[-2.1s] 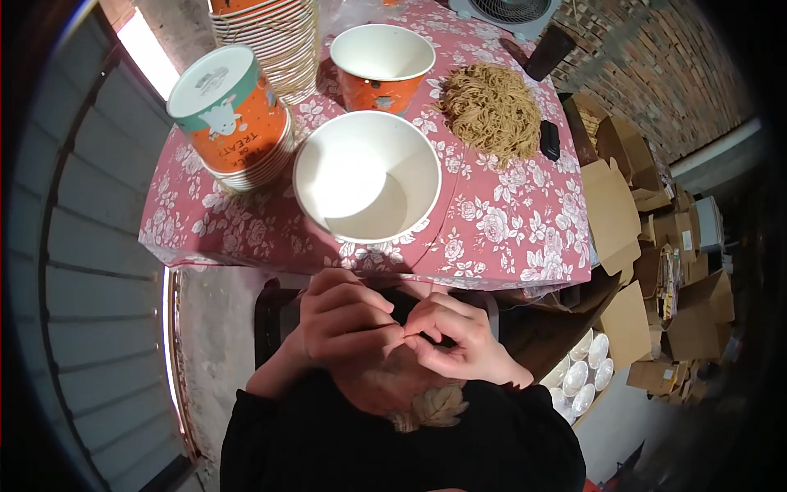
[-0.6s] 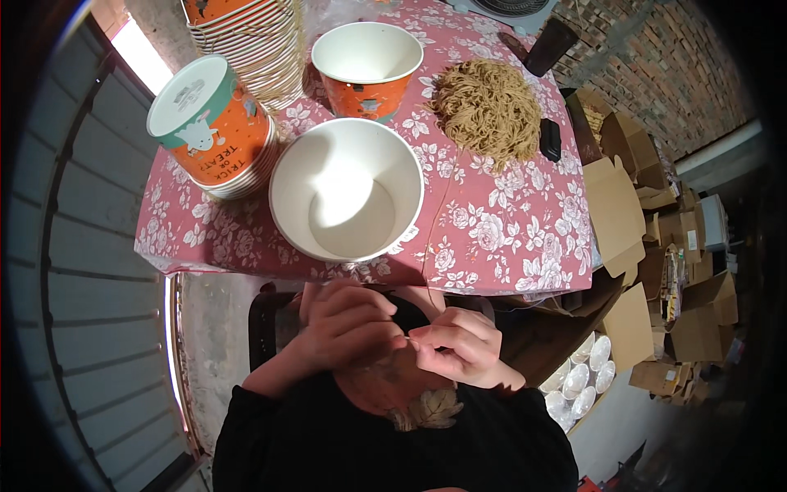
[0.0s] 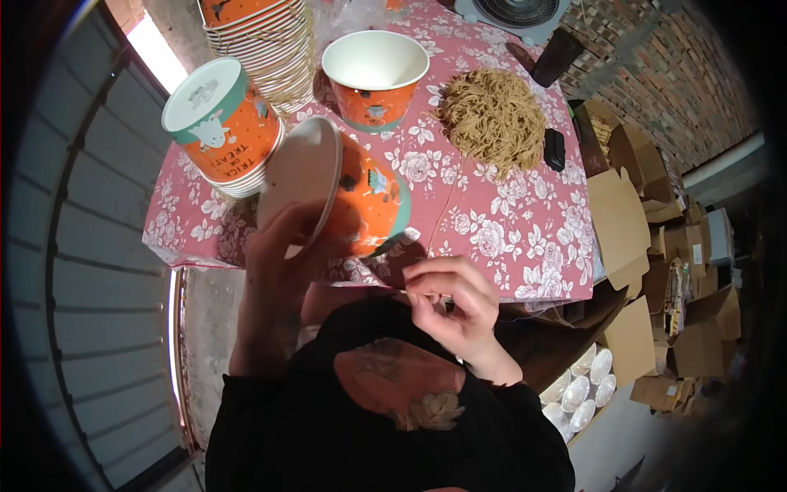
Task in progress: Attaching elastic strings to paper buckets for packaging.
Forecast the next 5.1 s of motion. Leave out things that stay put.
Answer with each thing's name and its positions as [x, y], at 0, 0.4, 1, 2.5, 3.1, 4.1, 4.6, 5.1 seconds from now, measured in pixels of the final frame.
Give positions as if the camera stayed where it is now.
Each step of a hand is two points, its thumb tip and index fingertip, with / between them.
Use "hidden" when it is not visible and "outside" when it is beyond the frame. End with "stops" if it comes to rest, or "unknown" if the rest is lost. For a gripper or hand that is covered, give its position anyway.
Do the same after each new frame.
orange paper bucket: [334, 191] [376, 208] [401, 217] [410, 236] [414, 259] [351, 268] [372, 275] [360, 315]
tan string: [403, 292] [395, 277] [410, 273] hidden hidden hidden hidden [412, 260]
left hand: [329, 236]/[330, 211] [376, 279]/[380, 217] [389, 285]/[403, 212] [413, 266]/[430, 248] [426, 279]/[428, 270] [364, 282]/[363, 270] [381, 270]/[377, 241] [393, 271]/[385, 249]
right hand: [410, 295]/[413, 288] [396, 275]/[403, 269] [416, 271]/[425, 270] [440, 277]/[450, 260] [445, 285]/[449, 269] [383, 274]/[375, 255] [398, 264]/[397, 257] [421, 264]/[422, 251]

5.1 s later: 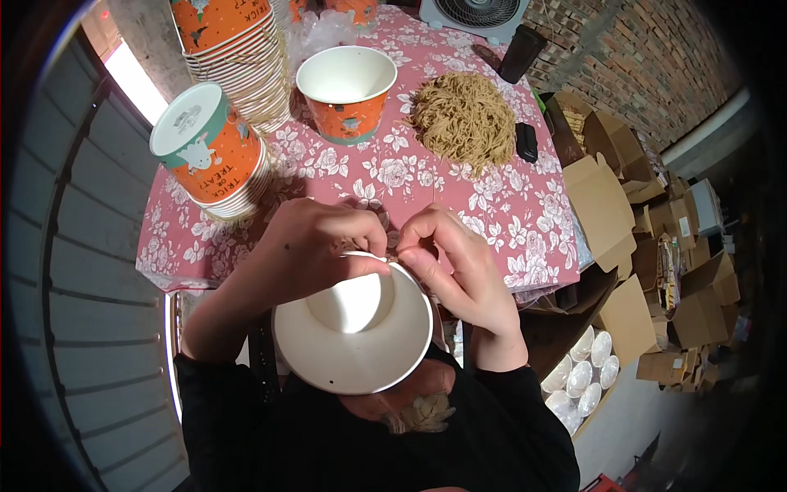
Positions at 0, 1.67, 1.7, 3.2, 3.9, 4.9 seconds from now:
orange paper bucket: [353, 314] [348, 312] [348, 311] [372, 312] stops
tan string: [396, 256] [405, 246] [406, 245] [380, 229] [385, 241] [377, 243]
left hand: [380, 268]/[370, 248] [378, 261]/[377, 255] [376, 260]/[376, 254] [377, 237]/[376, 226] [371, 258]/[369, 253] [364, 258]/[374, 249]
right hand: [404, 258]/[405, 246] [420, 262]/[427, 246] [420, 267]/[426, 248] [388, 229]/[386, 223] [387, 256]/[389, 244] [384, 269]/[384, 252]

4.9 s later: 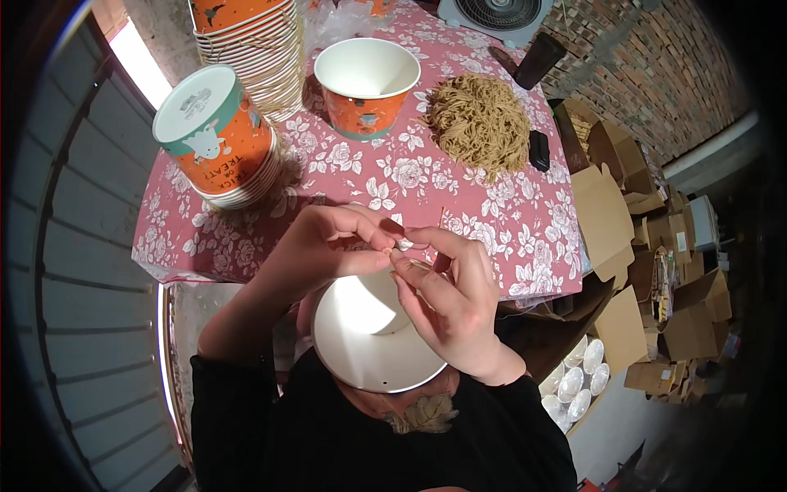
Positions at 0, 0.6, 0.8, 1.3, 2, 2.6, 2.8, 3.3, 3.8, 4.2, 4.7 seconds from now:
tan string: [396, 250] [397, 255] [395, 254] [402, 256] [400, 246] [407, 252] [411, 254] [411, 255] [426, 259] stops
left hand: [381, 264]/[391, 255] [379, 267]/[386, 259] [377, 255]/[388, 252] [389, 261]/[393, 263] [389, 242]/[386, 234] [401, 263]/[400, 226] [399, 263]/[396, 237] [396, 261]/[387, 239] [394, 261]/[377, 243] [393, 261]/[379, 242] [392, 264]/[383, 245]
right hand: [402, 277]/[405, 261] [410, 266]/[413, 254] [406, 266]/[413, 253] [407, 265]/[414, 255] [412, 256]/[412, 244] [411, 261]/[413, 249] [421, 263]/[424, 250] [419, 265]/[422, 249] [430, 265]/[439, 256] [429, 268]/[433, 258] [432, 265]/[443, 257]

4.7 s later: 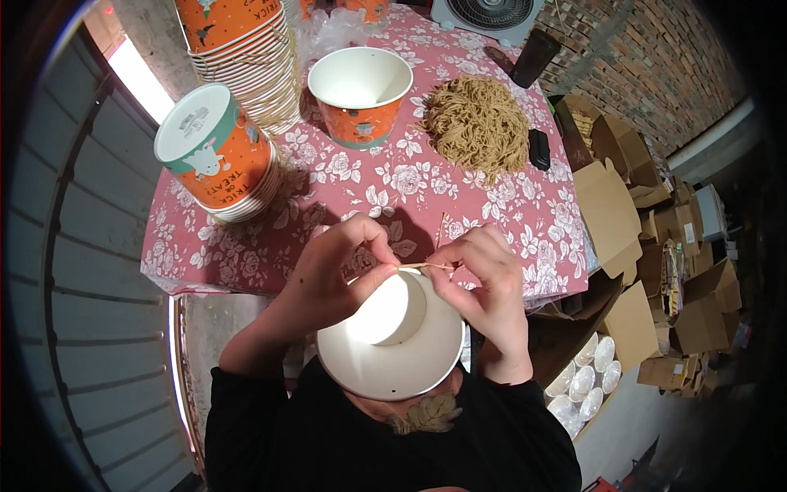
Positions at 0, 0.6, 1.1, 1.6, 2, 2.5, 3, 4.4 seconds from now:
orange paper bucket: [390, 328] [395, 334] [398, 331] [382, 263] [378, 236] stops
tan string: [428, 264] [430, 261] [441, 307] [410, 223] [441, 202] [416, 222] [418, 180] [411, 293]
left hand: [391, 272]/[381, 253] [404, 289]/[415, 266] [402, 280]/[410, 264] [365, 191]/[359, 184] [464, 346]/[460, 270] [406, 334]/[424, 310] [405, 345]/[401, 342] [397, 296]/[402, 287]
right hand: [431, 272]/[441, 264] [420, 291]/[437, 291] [431, 361]/[462, 334] [557, 264]/[537, 228] [603, 290]/[533, 257] [499, 256]/[478, 232] [415, 338]/[411, 315] [409, 298]/[417, 290]

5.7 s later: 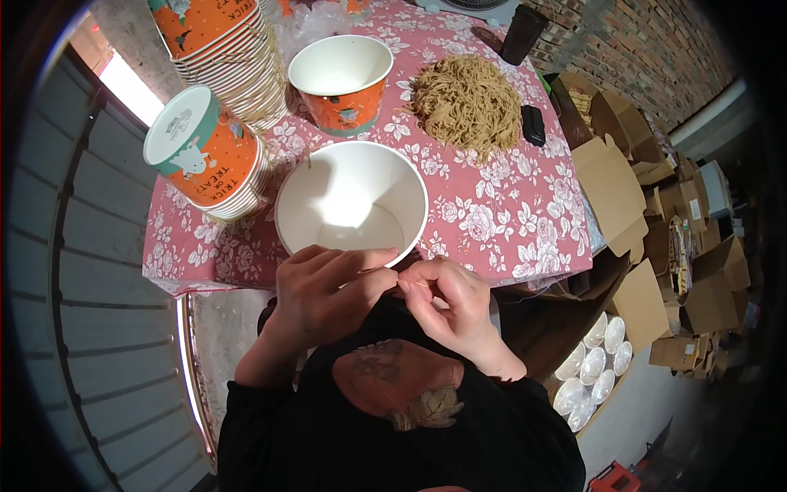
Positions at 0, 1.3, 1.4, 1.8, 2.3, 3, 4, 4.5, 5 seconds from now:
orange paper bucket: [352, 208] [346, 221] [348, 220] [347, 222] [338, 244] [336, 269] [347, 253] [352, 269] [366, 272]
tan string: [401, 282] [429, 283] [432, 283] [418, 273] [403, 275] [413, 260] [410, 238] [404, 225] [409, 209]
left hand: [380, 280]/[386, 276] [386, 285]/[389, 259] [386, 281]/[387, 249] [379, 284]/[384, 247] [380, 285]/[384, 269] [385, 275]/[382, 272] [396, 251]/[397, 229] [399, 227]/[419, 207] [394, 249]/[388, 236]
right hand: [402, 288]/[411, 280] [422, 279]/[433, 274] [408, 275]/[419, 268] [406, 262]/[415, 257] [403, 273]/[410, 268] [428, 262]/[425, 251] [414, 251]/[418, 238] [411, 249]/[415, 237] [426, 246]/[429, 234]

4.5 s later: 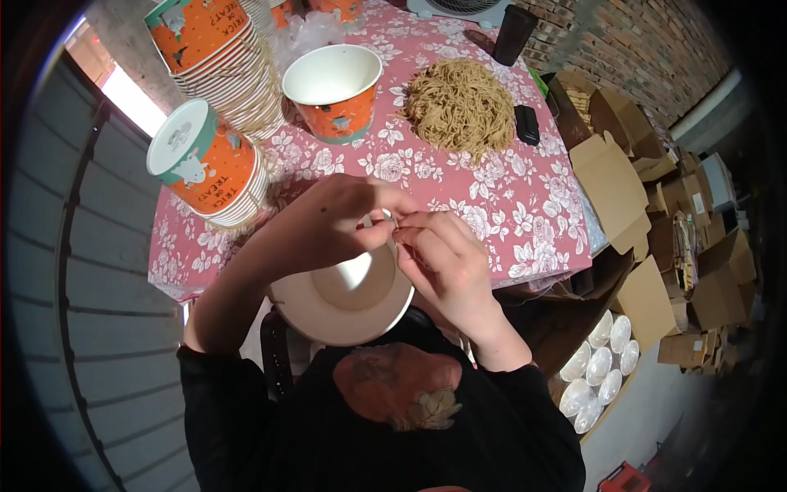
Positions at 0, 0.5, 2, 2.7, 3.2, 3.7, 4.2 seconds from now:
orange paper bucket: [344, 271] [358, 273] [374, 267] [368, 280] [370, 280] [376, 281] [376, 283]
tan string: [393, 226] [398, 211] [334, 255] [315, 290] [321, 272] [322, 257] [328, 261]
left hand: [389, 229]/[407, 209] [381, 249]/[375, 237] [376, 209]/[368, 204] [363, 220]/[355, 209] [368, 205]/[360, 197] [362, 202]/[359, 192] [359, 207]/[353, 208]
right hand: [402, 250]/[404, 238] [416, 247]/[418, 235] [406, 200]/[406, 193] [395, 203]/[399, 198] [389, 198]/[391, 195] [387, 197]/[396, 175] [386, 212]/[392, 198]

